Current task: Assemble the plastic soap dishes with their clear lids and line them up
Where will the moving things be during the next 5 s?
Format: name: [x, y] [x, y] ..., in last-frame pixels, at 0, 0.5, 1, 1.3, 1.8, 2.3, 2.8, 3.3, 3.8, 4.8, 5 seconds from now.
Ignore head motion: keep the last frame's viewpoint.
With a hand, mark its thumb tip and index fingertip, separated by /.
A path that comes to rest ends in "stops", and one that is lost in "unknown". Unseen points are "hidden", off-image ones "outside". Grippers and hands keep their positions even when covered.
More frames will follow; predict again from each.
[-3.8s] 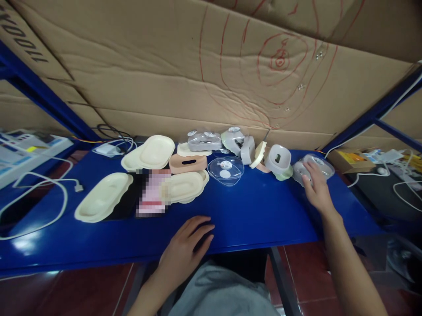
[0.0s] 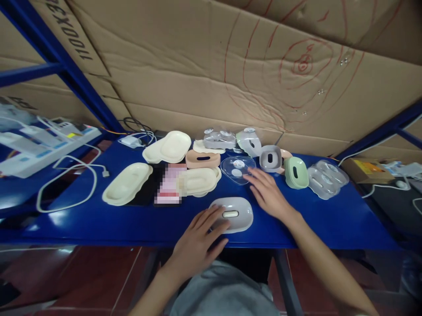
grey slotted soap dish insert: [232, 214] [231, 215] [233, 216] [232, 215] [232, 215] [232, 216] [276, 213] [316, 208] stops
clear plastic lid: [238, 167] [236, 166] [233, 207] [231, 212] [232, 212] [233, 212] [278, 211] [317, 205] stops
cream soap dish base: [196, 182] [196, 182] [196, 182] [196, 182] [196, 182] [196, 182] [196, 182] [208, 197] [227, 213] [229, 225] [233, 231]
green slotted soap dish insert: [296, 172] [296, 172] [296, 172] [296, 172] [296, 172] [296, 172] [296, 172] [296, 172] [296, 172] [239, 211] [236, 216]
clear plastic lid: [236, 173] [236, 173] [236, 173] [236, 173] [236, 173] [236, 173] [236, 173] [236, 173] [241, 176] [242, 179] [242, 179]
left hand: [223, 238]/[230, 225] [219, 233]/[227, 221] [218, 233]/[219, 209] [218, 231]/[216, 208] [219, 232]/[223, 212] [219, 231]/[225, 214] [213, 226]/[222, 210] [209, 215]/[224, 209] [225, 228]/[235, 219] [225, 233]/[230, 207] [228, 233]/[237, 216]
right hand: [252, 190]/[242, 178] [245, 178]/[245, 165] [258, 224]/[253, 208] [249, 231]/[245, 214] [245, 231]/[238, 218] [249, 234]/[241, 220] [290, 235]/[289, 220] [294, 216]/[294, 200] [245, 193]/[242, 183] [256, 232]/[247, 221] [250, 238]/[239, 226]

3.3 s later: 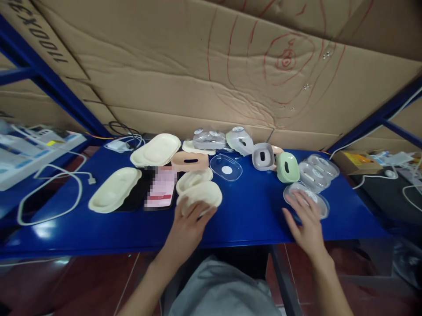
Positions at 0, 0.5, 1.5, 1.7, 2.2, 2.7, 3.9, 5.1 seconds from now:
cream soap dish base: [200, 197] [219, 213] [221, 225] [225, 230] hidden hidden hidden hidden
green slotted soap dish insert: [288, 167] [288, 167] [232, 210] [229, 216] [225, 216] [225, 214] [225, 219] hidden
clear plastic lid: [226, 168] [232, 174] [233, 178] [233, 178] [233, 178] [246, 184] [224, 215] hidden
left hand: [201, 216]/[216, 210] [218, 228]/[227, 219] [218, 233]/[221, 207] [221, 232]/[228, 215] [226, 237]/[231, 221] [220, 231]/[220, 203] [222, 235]/[222, 204] [219, 228]/[225, 216]
right hand: [286, 212]/[285, 195] [238, 191]/[234, 182] [249, 230]/[239, 219] [242, 236]/[230, 225] [242, 224]/[232, 212] [262, 191]/[254, 194] [232, 236]/[229, 213] unknown

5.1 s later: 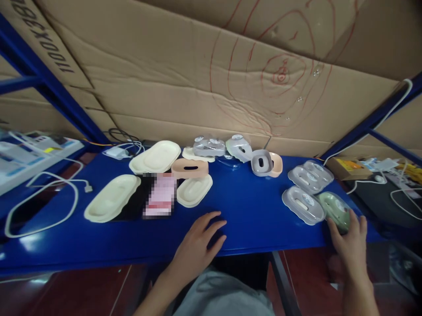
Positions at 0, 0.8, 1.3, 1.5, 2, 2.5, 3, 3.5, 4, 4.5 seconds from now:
cream soap dish base: [194, 190] [217, 207] [225, 219] [225, 220] [226, 229] hidden hidden hidden hidden hidden
grey slotted soap dish insert: [261, 162] [262, 167] [248, 194] [249, 191] [227, 213] [227, 215] stops
clear plastic lid: [238, 141] [238, 141] [238, 141] [238, 141] [238, 141] [238, 141] [240, 144] [230, 212] stops
left hand: [220, 235]/[226, 222] [214, 226]/[221, 216] [220, 235]/[227, 224] [219, 236]/[227, 225] [218, 232]/[225, 214] [219, 231]/[224, 221] [218, 231]/[225, 221] [219, 230]/[218, 207] stops

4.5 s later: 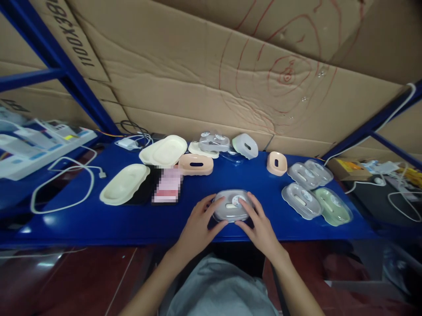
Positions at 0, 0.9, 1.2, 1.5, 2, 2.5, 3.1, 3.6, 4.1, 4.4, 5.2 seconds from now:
grey slotted soap dish insert: [231, 206] [327, 184] stops
clear plastic lid: [233, 203] [328, 182] [332, 181] stops
peach slotted soap dish insert: [277, 163] [277, 163] [277, 163] [277, 163] [278, 162] [262, 179] [242, 197] [228, 206] [265, 179] [265, 175] [233, 190]
cream soap dish base: [168, 150] [168, 150] [168, 150] [168, 150] [168, 150] [166, 150] [225, 212] hidden hidden hidden hidden
left hand: [224, 219]/[224, 198] [224, 220]/[228, 211] [224, 220]/[228, 212] [224, 220]/[229, 212] [193, 171]/[192, 160] [169, 161]/[161, 152] [214, 223]/[218, 200] [214, 223]/[221, 205] [215, 220]/[220, 201] [214, 220]/[220, 202] [206, 151]/[208, 138]
right hand: [239, 221]/[240, 200] [325, 191]/[343, 183] [296, 181]/[300, 170] [248, 165]/[249, 155] [265, 167]/[273, 160] [257, 192]/[256, 182] [252, 215]/[242, 205] [239, 220]/[230, 215] [272, 190]/[267, 177] [256, 188]/[253, 176] [233, 196]/[227, 184]

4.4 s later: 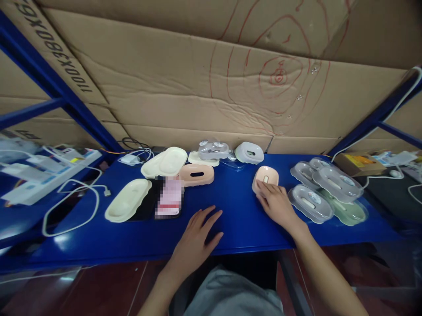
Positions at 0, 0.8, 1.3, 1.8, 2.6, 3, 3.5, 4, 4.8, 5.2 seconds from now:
peach slotted soap dish insert: [266, 180] [232, 200] [229, 200] [235, 197] [231, 199] [230, 198] [269, 176] [281, 169] stops
clear plastic lid: [208, 147] [208, 148] [207, 151] [230, 187] [229, 196] [228, 195] [270, 172] [281, 166] stops
peach slotted soap dish insert: [196, 175] [196, 175] [196, 175] [196, 175] [196, 175] [196, 175] [196, 175] [198, 178] [246, 185] [246, 185]
cream soap dish base: [202, 159] [202, 159] [202, 159] [202, 159] [202, 159] [202, 159] [202, 159] [202, 159] [209, 170] [201, 185]
grey slotted soap dish insert: [250, 153] [250, 153] [250, 153] [250, 153] [250, 153] [250, 153] [250, 153] [251, 153] [248, 156] [225, 187]
left hand: [218, 231]/[222, 212] [204, 161]/[205, 147] [206, 152]/[207, 143] [219, 205]/[229, 192] [226, 213]/[233, 205] [226, 212]/[233, 205] [225, 212]/[230, 206] [205, 191]/[213, 183] [209, 183]/[215, 173] [205, 196]/[210, 194]
right hand: [259, 194]/[255, 181] [235, 204]/[228, 193] [235, 207]/[231, 189] [242, 203]/[243, 175] [240, 208]/[232, 192] [239, 207]/[230, 193] [262, 189]/[259, 173] [251, 172]/[253, 157] [250, 170]/[245, 162] [223, 203]/[219, 193]

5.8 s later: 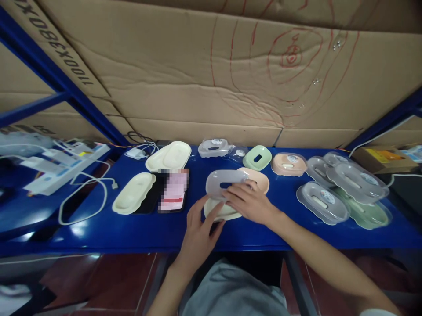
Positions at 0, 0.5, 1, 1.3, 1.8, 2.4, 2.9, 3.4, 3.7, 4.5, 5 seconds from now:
peach slotted soap dish insert: [255, 181] [255, 181] [255, 181] [255, 181] [255, 181] [255, 181] [255, 181] [255, 181] [255, 181] [228, 191] [221, 200]
grey slotted soap dish insert: [226, 184] [222, 199] [224, 210] [224, 214] [221, 214] [222, 216] [221, 214] [223, 221] [241, 211] [276, 188] [276, 188]
clear plastic lid: [239, 153] [239, 153] [239, 153] [238, 153] [242, 150] [227, 207] [226, 208] [228, 215] [244, 205] [277, 184] [277, 184]
green slotted soap dish insert: [257, 158] [257, 158] [257, 158] [257, 158] [257, 158] [257, 158] [257, 158] [257, 158] [257, 158] [253, 162] [246, 169]
left hand: [220, 218]/[224, 203] [222, 219]/[227, 202] [225, 225]/[226, 217] [226, 228]/[226, 220] [226, 228]/[227, 217] [225, 225]/[215, 196] [225, 226]/[219, 201] [227, 233]/[221, 205] [228, 230]/[223, 201] [217, 209]/[223, 199] [213, 220]/[217, 211]
right hand: [228, 201]/[221, 193] [231, 217]/[220, 210] [254, 192]/[245, 183] [242, 165]/[239, 157] [240, 154]/[239, 142] [240, 224]/[239, 205] [248, 219]/[241, 202] [245, 215]/[237, 197] [257, 221]/[249, 202] [248, 175]/[247, 167] [237, 178]/[232, 174]

